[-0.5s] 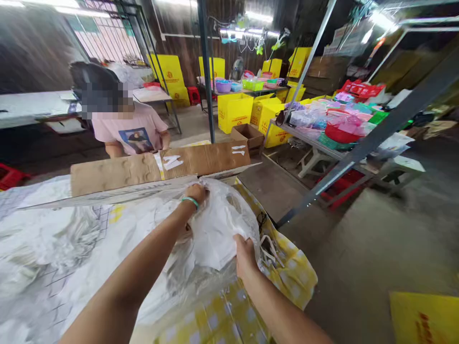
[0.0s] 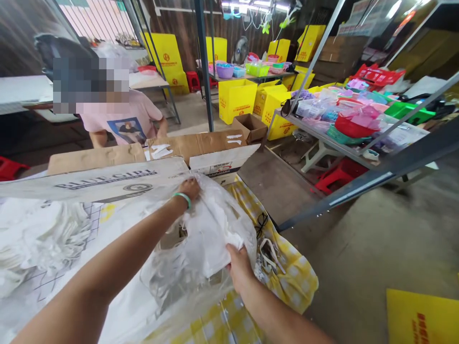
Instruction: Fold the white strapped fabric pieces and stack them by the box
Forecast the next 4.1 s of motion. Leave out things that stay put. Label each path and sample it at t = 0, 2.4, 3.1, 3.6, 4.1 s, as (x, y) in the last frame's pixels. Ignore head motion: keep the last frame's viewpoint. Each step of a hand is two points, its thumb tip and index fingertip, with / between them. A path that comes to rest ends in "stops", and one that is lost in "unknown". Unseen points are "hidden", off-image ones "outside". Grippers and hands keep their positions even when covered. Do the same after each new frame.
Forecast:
large clear plastic bag of white fabric: (192, 250) (178, 254) (196, 239) (177, 230) (177, 230)
right hand: (226, 245)/(227, 238) (227, 204)/(240, 220) unknown

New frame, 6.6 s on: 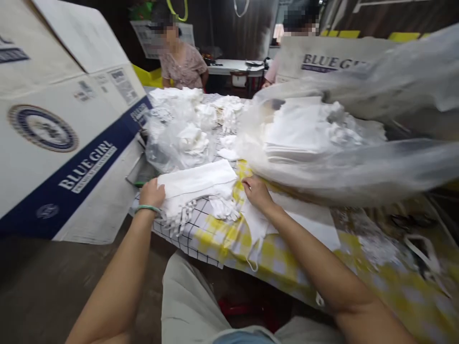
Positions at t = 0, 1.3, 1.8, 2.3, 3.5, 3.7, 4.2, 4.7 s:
white strapped fabric piece: hidden (184, 176) (258, 178) (278, 213) (282, 215) (283, 219) stops
right hand: (245, 183)/(241, 184) (217, 151)/(217, 150) (442, 189)/(425, 180) (331, 213)/(330, 210) (339, 218)/(343, 206) (271, 198)/(266, 195) (222, 163)/(224, 162) (223, 164)/(221, 164)

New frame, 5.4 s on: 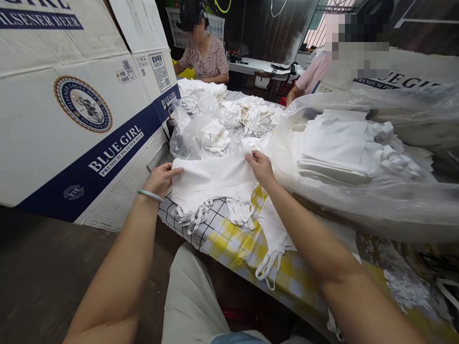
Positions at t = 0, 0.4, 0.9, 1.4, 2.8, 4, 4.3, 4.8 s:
white strapped fabric piece: (214, 180) (232, 173) (325, 246) (290, 224) (290, 233) stops
white strapped fabric piece: hidden hidden hidden (230, 194) (230, 194) (214, 181) stops
left hand: (187, 169)/(180, 167) (168, 157)/(167, 148) (292, 227)/(283, 215) (281, 201)/(278, 201) (256, 273)/(259, 266) (182, 177)/(178, 175) (176, 174)/(177, 172) (175, 188)/(178, 187)

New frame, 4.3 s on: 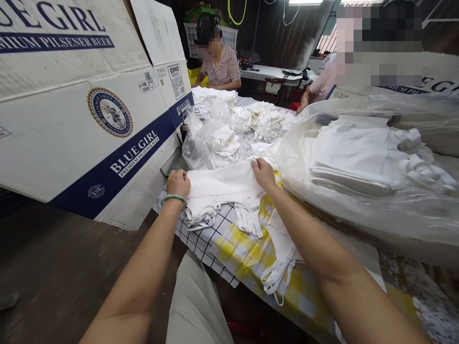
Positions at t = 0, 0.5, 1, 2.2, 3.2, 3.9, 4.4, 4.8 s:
white strapped fabric piece: (222, 185) (221, 185) (218, 185) (219, 187) hidden (333, 254) (328, 248) (326, 246)
left hand: (187, 178)/(188, 176) (185, 191)/(188, 190) (181, 183)/(180, 184) (191, 178)/(186, 178) (239, 233)/(231, 195) (292, 213)/(287, 201) (287, 207)/(284, 198) (287, 207)/(284, 198)
right hand: (253, 163)/(252, 167) (251, 170)/(255, 165) (247, 172)/(250, 176) (245, 171)/(249, 171) unknown

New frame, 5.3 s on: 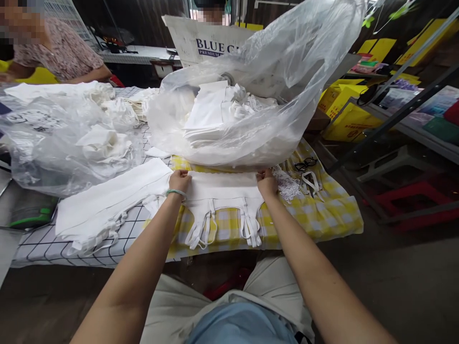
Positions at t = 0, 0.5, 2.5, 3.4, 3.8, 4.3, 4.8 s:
white strapped fabric piece: (224, 189) (224, 190) (187, 200) hidden hidden hidden hidden
white strapped fabric piece: (113, 198) (113, 198) (83, 182) (220, 222) (223, 194) (227, 192) (220, 198)
right hand: (259, 175)/(260, 173) (256, 174)/(259, 173) (111, 144)/(119, 144) (288, 189)/(279, 181) (255, 178)/(254, 176) (251, 178)/(251, 168) (236, 184)/(236, 175)

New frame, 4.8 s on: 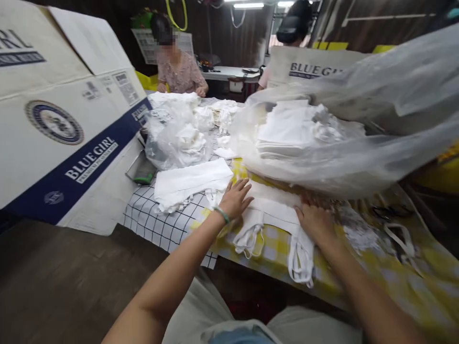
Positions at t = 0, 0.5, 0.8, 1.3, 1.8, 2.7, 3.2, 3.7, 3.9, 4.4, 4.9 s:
white strapped fabric piece: (192, 181) (191, 179) (191, 178) (190, 177) (178, 165) (309, 295) (279, 210) (278, 208) (279, 207) (287, 212) (284, 211)
left hand: (248, 194)/(248, 183) (160, 182)/(156, 183) (162, 180)/(157, 175) (180, 169)/(177, 152) (159, 179)/(160, 175) (228, 223)/(219, 227) (255, 192)/(250, 187) (252, 188)/(249, 183) (252, 189)/(249, 184) (279, 204)/(286, 198) unknown
right hand: (293, 205)/(294, 195) (220, 162)/(223, 161) (221, 161)/(219, 158) (204, 157)/(202, 152) (182, 134)/(181, 116) outside (321, 203)/(320, 203) (319, 206)/(318, 202) (322, 206)/(320, 201) (293, 268)/(297, 260) (302, 278)/(300, 269)

